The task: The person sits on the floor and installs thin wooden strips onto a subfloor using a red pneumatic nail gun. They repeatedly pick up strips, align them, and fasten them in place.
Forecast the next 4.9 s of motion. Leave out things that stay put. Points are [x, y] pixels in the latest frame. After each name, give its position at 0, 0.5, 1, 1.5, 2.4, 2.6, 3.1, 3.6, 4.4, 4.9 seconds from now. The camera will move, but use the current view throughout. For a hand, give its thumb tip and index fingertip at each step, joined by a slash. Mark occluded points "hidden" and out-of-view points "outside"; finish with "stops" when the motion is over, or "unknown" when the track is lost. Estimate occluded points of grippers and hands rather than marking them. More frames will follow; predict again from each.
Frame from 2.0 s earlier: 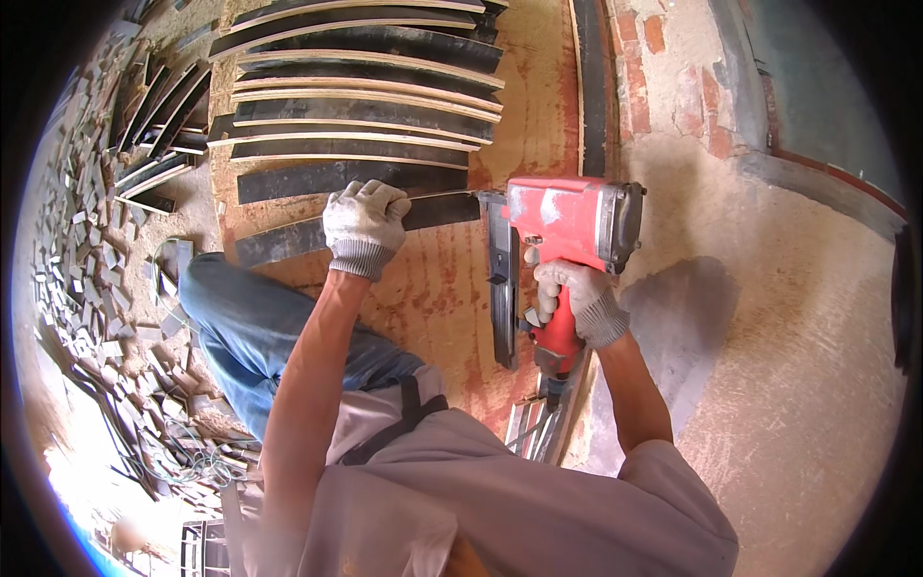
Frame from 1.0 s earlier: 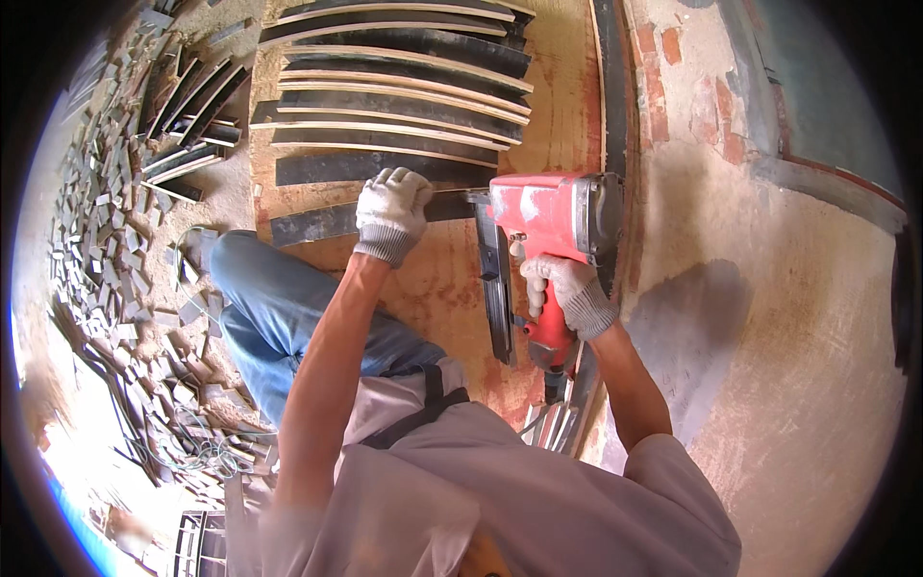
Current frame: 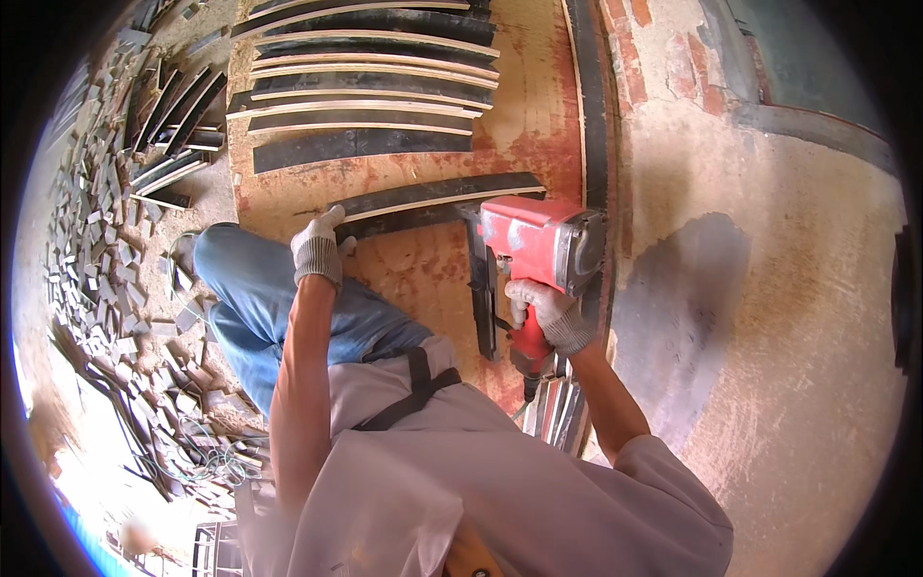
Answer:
red pneumatic nail gun: [531, 254] [522, 256] [519, 255] [517, 256] [483, 254] [466, 259] [458, 254] [476, 269] [419, 277] [419, 277]
joined pair of black wooden strips: [433, 201] [436, 203] [440, 199] [439, 202] [433, 189] [433, 188] [430, 188] [413, 193] [128, 185] hidden
black-faced plywood strip: [362, 143] [362, 143] [362, 143] [362, 143] [362, 143] [362, 143] [362, 143] [362, 143] [362, 143] [357, 180]
left hand: [337, 207]/[336, 213] [339, 209]/[340, 216] [341, 210]/[343, 217] [342, 210]/[344, 216] [343, 208]/[349, 214] [343, 207]/[350, 213] [349, 212]/[352, 217] [321, 209]/[329, 219] [278, 168]/[239, 143] [290, 205]/[264, 178]
right hand: [515, 286]/[509, 302] [502, 286]/[508, 309] [498, 282]/[502, 302] [497, 287]/[501, 305] [464, 288]/[466, 293] [450, 303]/[450, 290] [445, 294]/[450, 293] [460, 328]/[465, 293] [466, 152]/[488, 129] [450, 174]/[459, 139]

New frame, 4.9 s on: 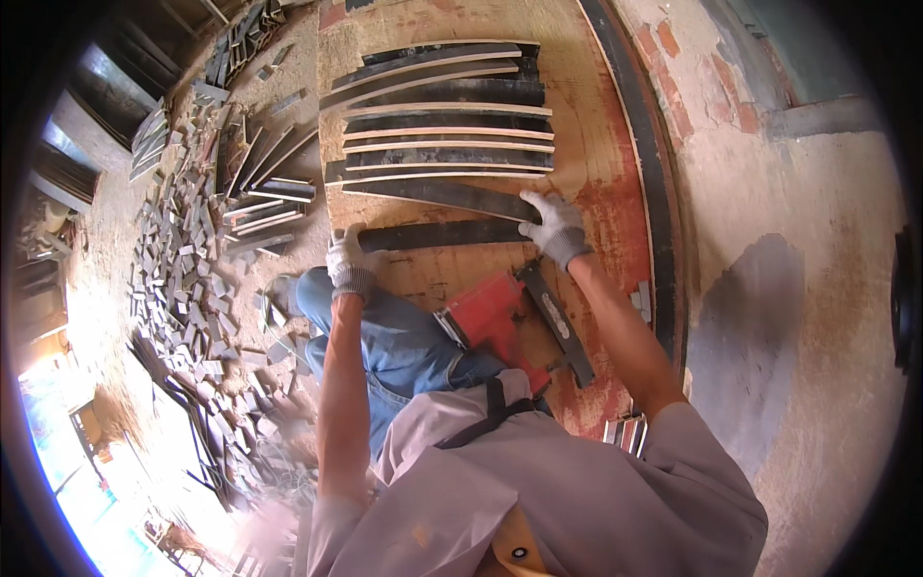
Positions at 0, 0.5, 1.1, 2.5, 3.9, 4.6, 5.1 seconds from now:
black-faced plywood strip: [444, 234] [453, 245] [445, 259] [454, 239] [451, 243] [465, 239] hidden
black-faced plywood strip with pale smudges: [444, 195] [457, 196] [497, 247] [454, 254] stops
left hand: [385, 254]/[361, 229] [364, 256]/[359, 247] [358, 249]/[353, 246] [358, 255]/[349, 252] [359, 263]/[351, 261] [461, 242]/[452, 236] [458, 240]/[451, 239]
right hand: [526, 226]/[531, 195] [565, 201]/[560, 196] [602, 246]/[601, 236] [553, 235]/[550, 236] [549, 237]/[553, 236] [546, 236]/[550, 237] [533, 279]/[553, 258]

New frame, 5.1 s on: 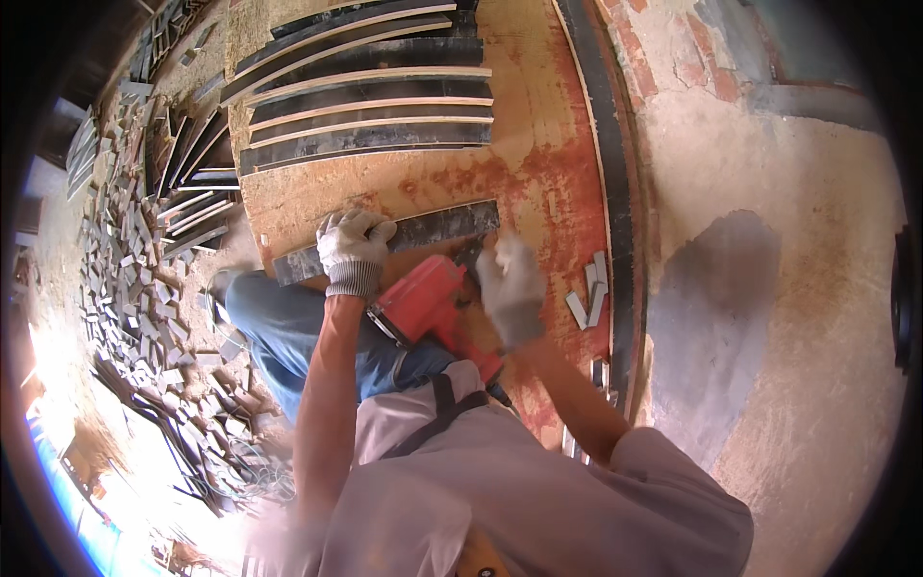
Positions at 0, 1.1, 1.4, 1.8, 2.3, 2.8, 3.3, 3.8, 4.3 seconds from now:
red pneumatic nail gun: [436, 306] [576, 248] [566, 245] [567, 245] [539, 248] [509, 249] [517, 255] [534, 284] [521, 285]
black-faced plywood strip with pale smudges: [392, 237] [402, 233] [399, 235] [398, 235] [390, 238] [390, 237] [383, 235] [471, 223] [474, 221]
left hand: [391, 224]/[384, 223] [390, 222]/[385, 225] [392, 221]/[384, 225] [392, 222]/[385, 224] [394, 221]/[387, 222] [396, 221]/[387, 223] [292, 237]/[275, 261] [375, 247]/[382, 254] [379, 249]/[389, 254]
right hand: [479, 262]/[501, 236] [561, 281]/[571, 302] [556, 277]/[570, 300] [557, 277]/[555, 282] [534, 282]/[539, 294] [505, 287]/[513, 306] [512, 283]/[516, 302] [522, 323]/[536, 348] [507, 318]/[515, 344]

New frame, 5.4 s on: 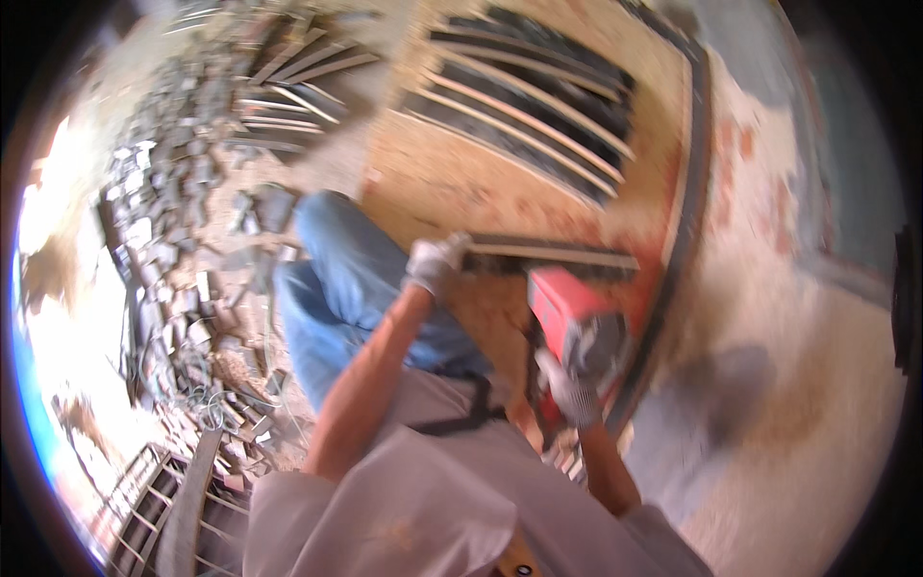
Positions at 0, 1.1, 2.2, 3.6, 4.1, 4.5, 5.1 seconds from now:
red pneumatic nail gun: [571, 323] [503, 313] stops
black-faced plywood strip with pale smudges: [545, 257] [300, 105] stops
black-faced plywood strip: [505, 147] [505, 147] [501, 235] [480, 236] stops
left hand: [467, 248]/[452, 235] [428, 110]/[418, 72] [406, 184]/[392, 175] [387, 205]/[377, 196] stops
right hand: [535, 361]/[545, 366] [591, 184]/[619, 162] [580, 267]/[589, 259] [578, 256]/[579, 253] stops

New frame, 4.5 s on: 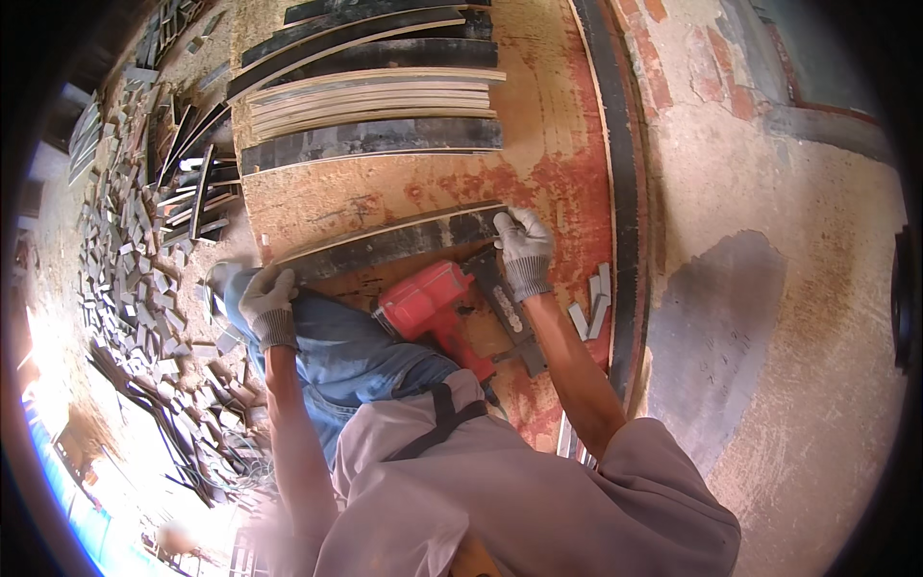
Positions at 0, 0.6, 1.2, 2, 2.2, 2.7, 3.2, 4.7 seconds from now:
red pneumatic nail gun: [444, 307] [444, 307] [444, 307] [444, 307] [444, 307] [467, 315] [570, 260] [536, 257]
left hand: [285, 270]/[275, 263] [288, 268]/[280, 263] [287, 266]/[281, 263] [384, 232]/[376, 227] stops
right hand: [499, 215]/[502, 208] [500, 213]/[502, 209] [499, 213]/[502, 211] [498, 218]/[511, 207] [460, 311]/[494, 268] [460, 345]/[482, 303] [557, 283]/[560, 304] [524, 285]/[516, 291]

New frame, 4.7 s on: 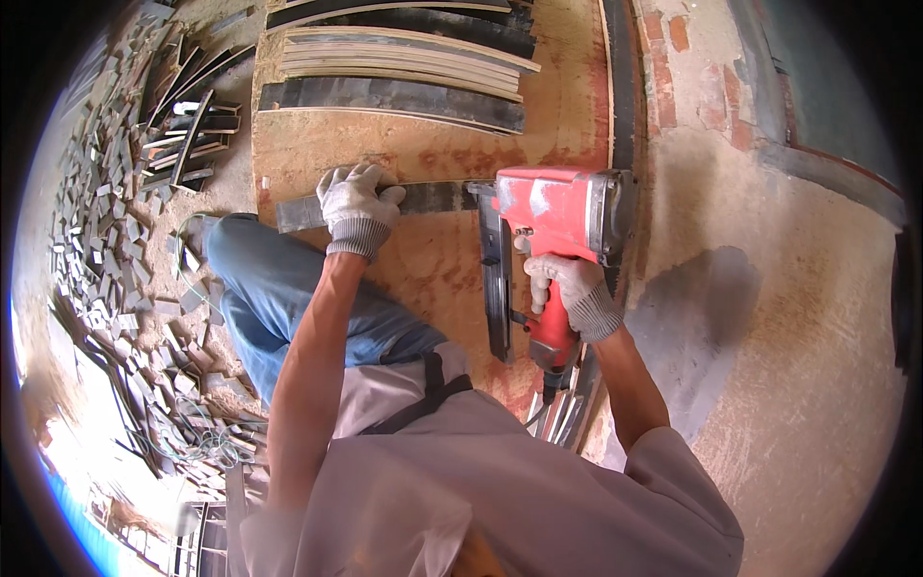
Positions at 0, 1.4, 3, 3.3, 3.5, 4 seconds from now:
red pneumatic nail gun: [548, 234] [551, 266] [504, 267] [519, 283] [481, 292] [433, 274]
black-faced plywood strip: [389, 201] [477, 193] [481, 195] [440, 198] [360, 166] [160, 99]
left hand: [398, 191]/[389, 186] [396, 217]/[389, 221] [394, 216]/[402, 220] [365, 224]/[365, 225] [273, 244]/[266, 225] [247, 138]/[230, 128]
right hand: [533, 258]/[522, 265] [533, 289]/[524, 300] [487, 301]/[487, 306] [499, 319]/[501, 298] [472, 318]/[494, 280] [503, 168]/[529, 150]

